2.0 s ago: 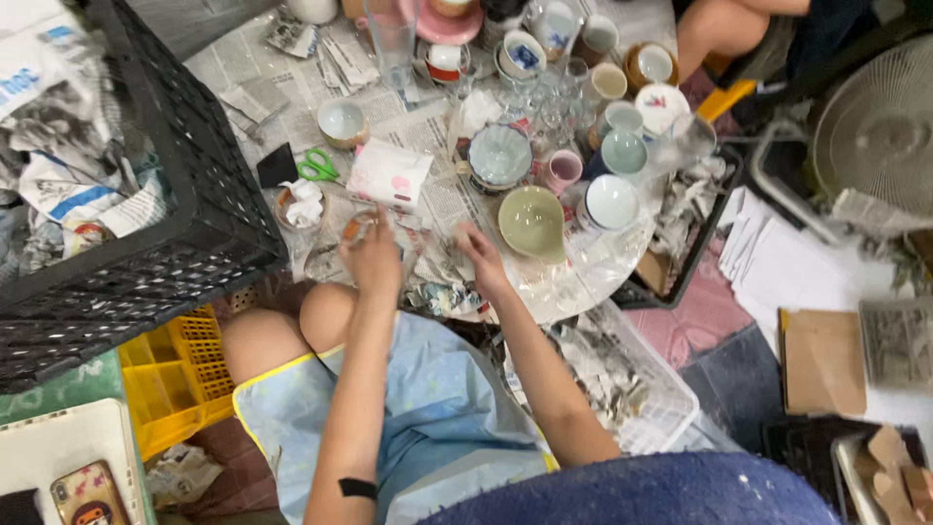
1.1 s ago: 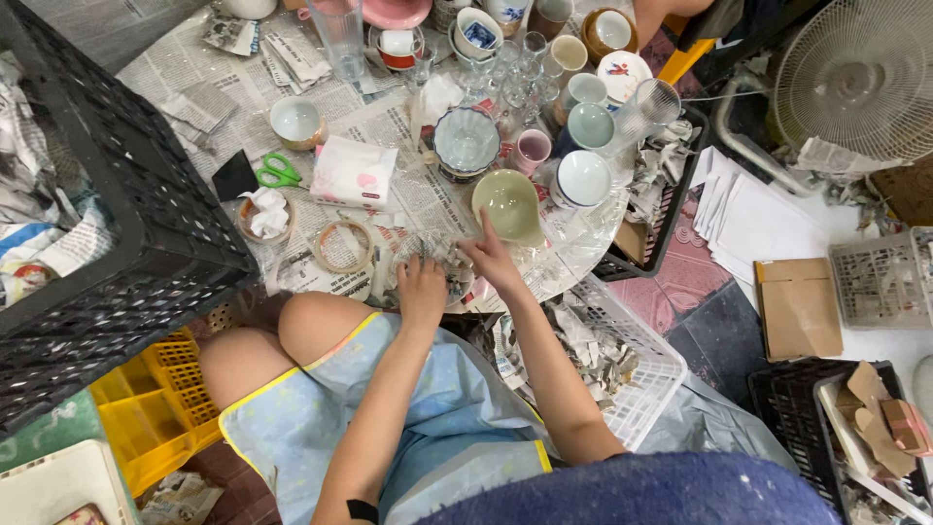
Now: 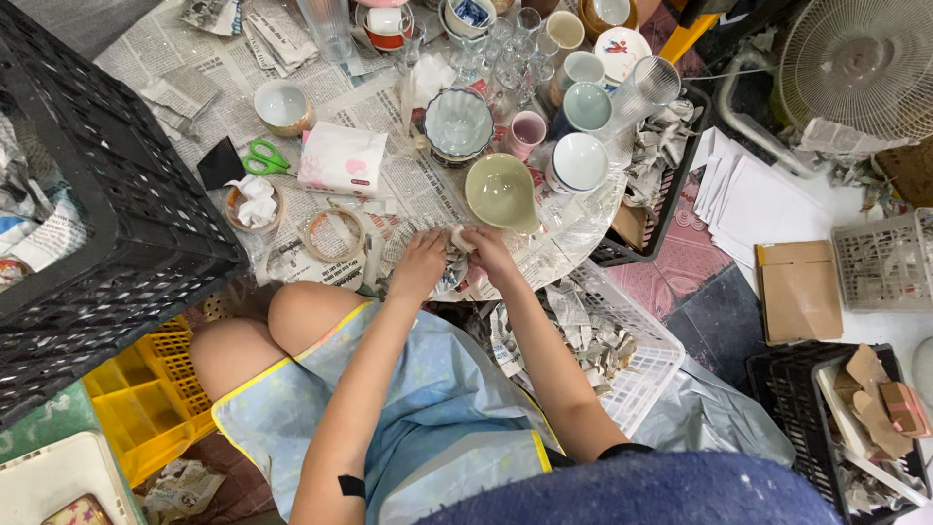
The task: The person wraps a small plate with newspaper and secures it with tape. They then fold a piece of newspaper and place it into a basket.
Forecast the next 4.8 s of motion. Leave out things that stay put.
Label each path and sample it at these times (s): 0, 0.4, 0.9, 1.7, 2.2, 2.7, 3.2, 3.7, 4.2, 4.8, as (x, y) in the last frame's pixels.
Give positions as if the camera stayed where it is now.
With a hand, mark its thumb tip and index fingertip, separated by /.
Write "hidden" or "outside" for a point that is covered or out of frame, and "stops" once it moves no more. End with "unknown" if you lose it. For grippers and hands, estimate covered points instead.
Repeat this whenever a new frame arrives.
right hand: (466, 233)/(463, 233) (470, 238)/(468, 239) (456, 235)/(458, 239) (451, 238)/(468, 244) (471, 253)/(486, 247) (476, 257)/(492, 252) (464, 250)/(477, 259) (457, 251)/(475, 253) (468, 255)/(480, 244) (467, 242)/(469, 232)

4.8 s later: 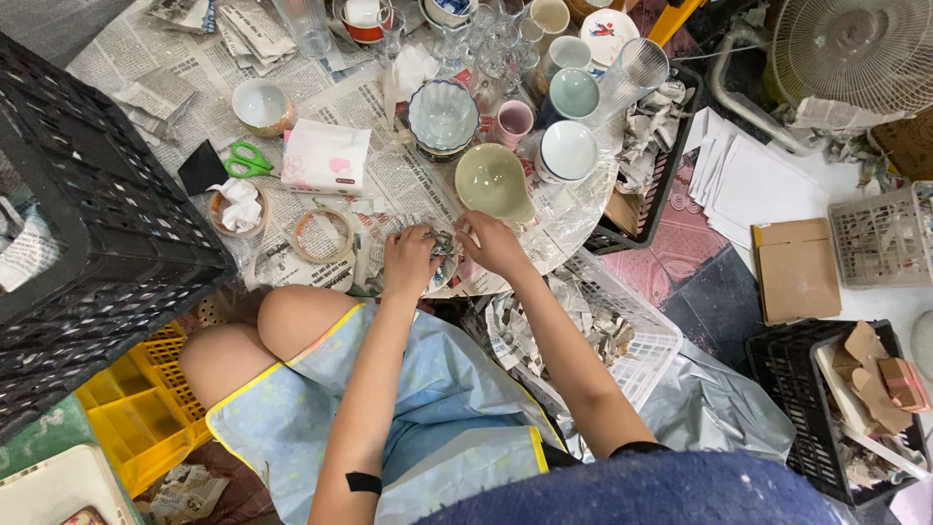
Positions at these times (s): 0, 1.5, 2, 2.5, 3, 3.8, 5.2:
roll of clear tape: (322, 236) (322, 236) (322, 236) (315, 239) (368, 224) (396, 233) (358, 220)
small plate wrapped in newspaper: (434, 258) (422, 266) (395, 260) (381, 301) stops
left hand: (441, 258)/(435, 244) (437, 257)/(427, 236) (384, 265)/(373, 249) (351, 254)/(328, 249) (394, 251)/(385, 242) (419, 260)/(416, 247) (382, 254)/(380, 232)
right hand: (457, 237)/(459, 228) (446, 256)/(438, 236) (421, 264)/(418, 236) (411, 269)/(400, 240) (407, 239)/(396, 203) (429, 234)/(430, 222) (391, 242)/(378, 209)

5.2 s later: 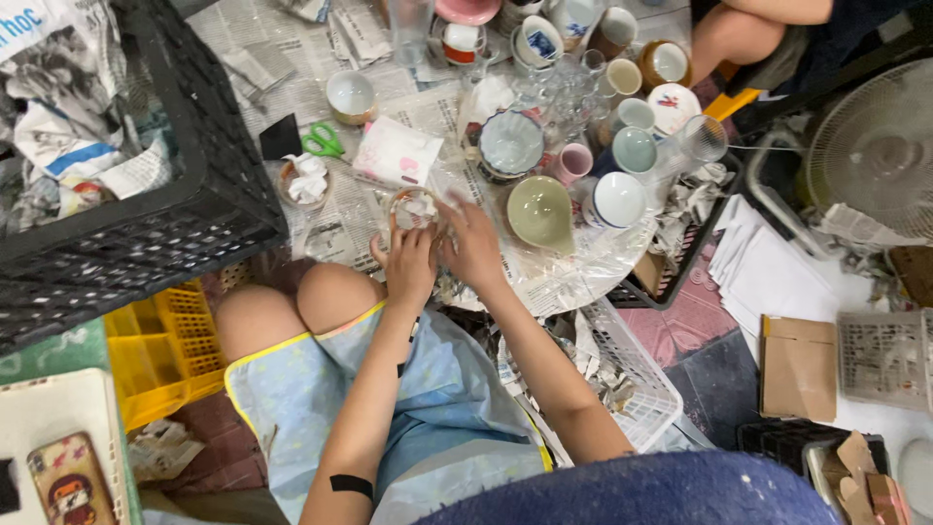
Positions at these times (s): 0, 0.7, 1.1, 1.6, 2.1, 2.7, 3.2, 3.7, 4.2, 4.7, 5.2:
roll of clear tape: (414, 211) (409, 226) (417, 230) (408, 222) (422, 226) (420, 234) (402, 232) (392, 239) (367, 224) (377, 235) (377, 235)
left hand: (430, 247)/(433, 226) (415, 238)/(407, 211) (430, 244)/(433, 230) (417, 223)/(424, 219) (430, 229)/(432, 227) (428, 236)/(430, 230) (402, 219)/(404, 214) (392, 224)/(394, 219) (356, 213)/(349, 200) (446, 232)/(430, 198) (447, 257)/(447, 245)
right hand: (446, 235)/(444, 202) (435, 260)/(438, 248) (439, 244)/(456, 213) (447, 242)/(436, 230) (455, 262)/(445, 240) (440, 236)/(445, 227) (426, 223)/(417, 205) (405, 230)/(408, 221) (430, 269)/(429, 254) (517, 248)/(543, 213) (454, 246)/(467, 211)

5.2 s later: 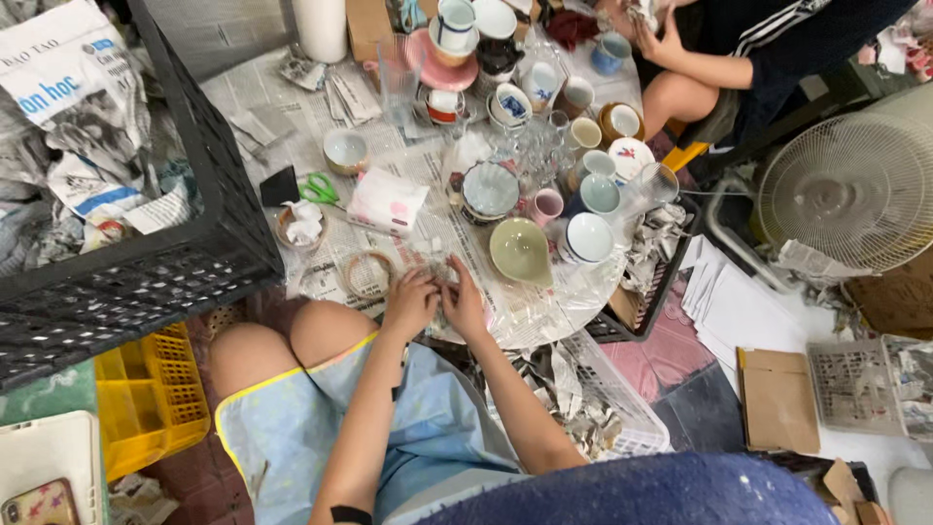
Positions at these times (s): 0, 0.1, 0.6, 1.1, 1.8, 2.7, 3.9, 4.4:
small plate wrapped in newspaper: (439, 296) (434, 292) (423, 299) (424, 301) (440, 295) (465, 306) stops
left hand: (436, 294)/(436, 283) (428, 284)/(422, 263) (426, 308)/(398, 288) (413, 321)/(409, 300) (430, 306)/(429, 278) (433, 299)/(435, 293) (436, 298)/(436, 274) (444, 321)/(438, 278)
right hand: (442, 284)/(454, 251) (439, 289)/(456, 256) (428, 288)/(448, 245) (428, 283)/(445, 244) (435, 283)/(449, 248) (468, 294)/(464, 279) (453, 291)/(448, 279) (456, 297)/(457, 280)

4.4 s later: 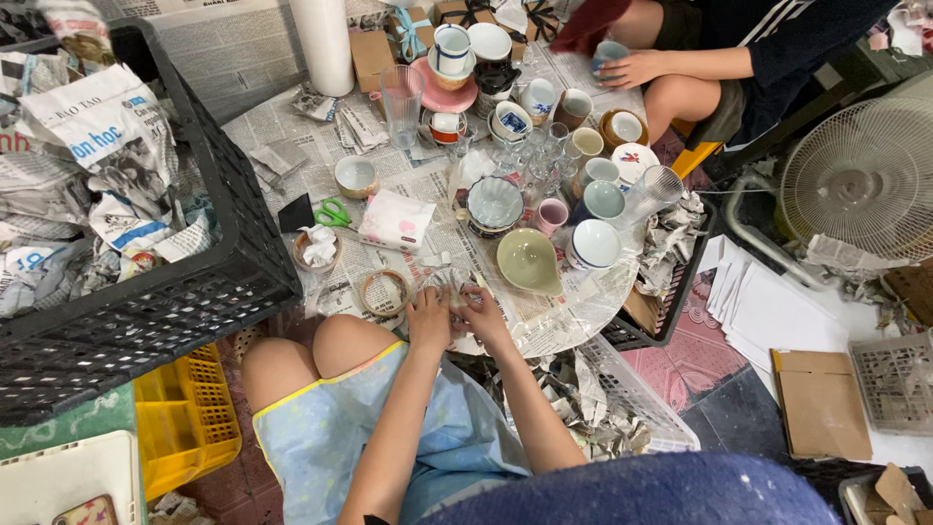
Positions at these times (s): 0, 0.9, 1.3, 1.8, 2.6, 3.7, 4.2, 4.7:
small plate wrapped in newspaper: (449, 306) (450, 308) (451, 304) (451, 306) (448, 307) (455, 306) (499, 292) (613, 112)
left hand: (452, 332)/(444, 290) (449, 313)/(452, 294) (445, 315)/(452, 302) (445, 312)/(449, 296) (437, 317)/(445, 293) (436, 315)/(414, 302) (458, 303)/(432, 280) (507, 245)/(493, 220)
right hand: (463, 308)/(464, 292) (473, 300)/(469, 296) (486, 300)/(488, 288) (458, 310)/(461, 298) (459, 320)/(456, 314) (476, 308)/(491, 293) (522, 287)/(536, 269) (632, 126)/(640, 129)

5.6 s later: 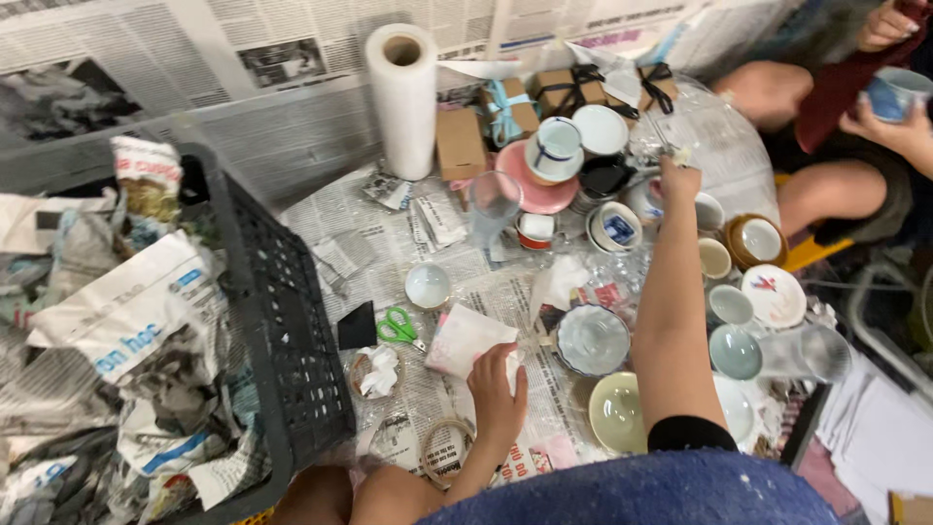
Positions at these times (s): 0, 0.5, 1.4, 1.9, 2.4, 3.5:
roll of clear tape: (449, 449) (449, 449) (473, 461) (501, 440) (516, 457) (539, 482)
small plate wrapped in newspaper: (656, 150) (665, 147) (695, 193) stops
left hand: (522, 370)/(511, 345) (521, 368)/(510, 343) (465, 476)/(461, 458) (453, 476)/(463, 461) (505, 471)/(500, 451) (464, 473)/(465, 453)
right hand: (661, 150)/(667, 166) (665, 169)/(708, 161) (465, 496)/(464, 467) (504, 470)/(508, 462) (508, 486)/(521, 475) (552, 466)/(562, 436)

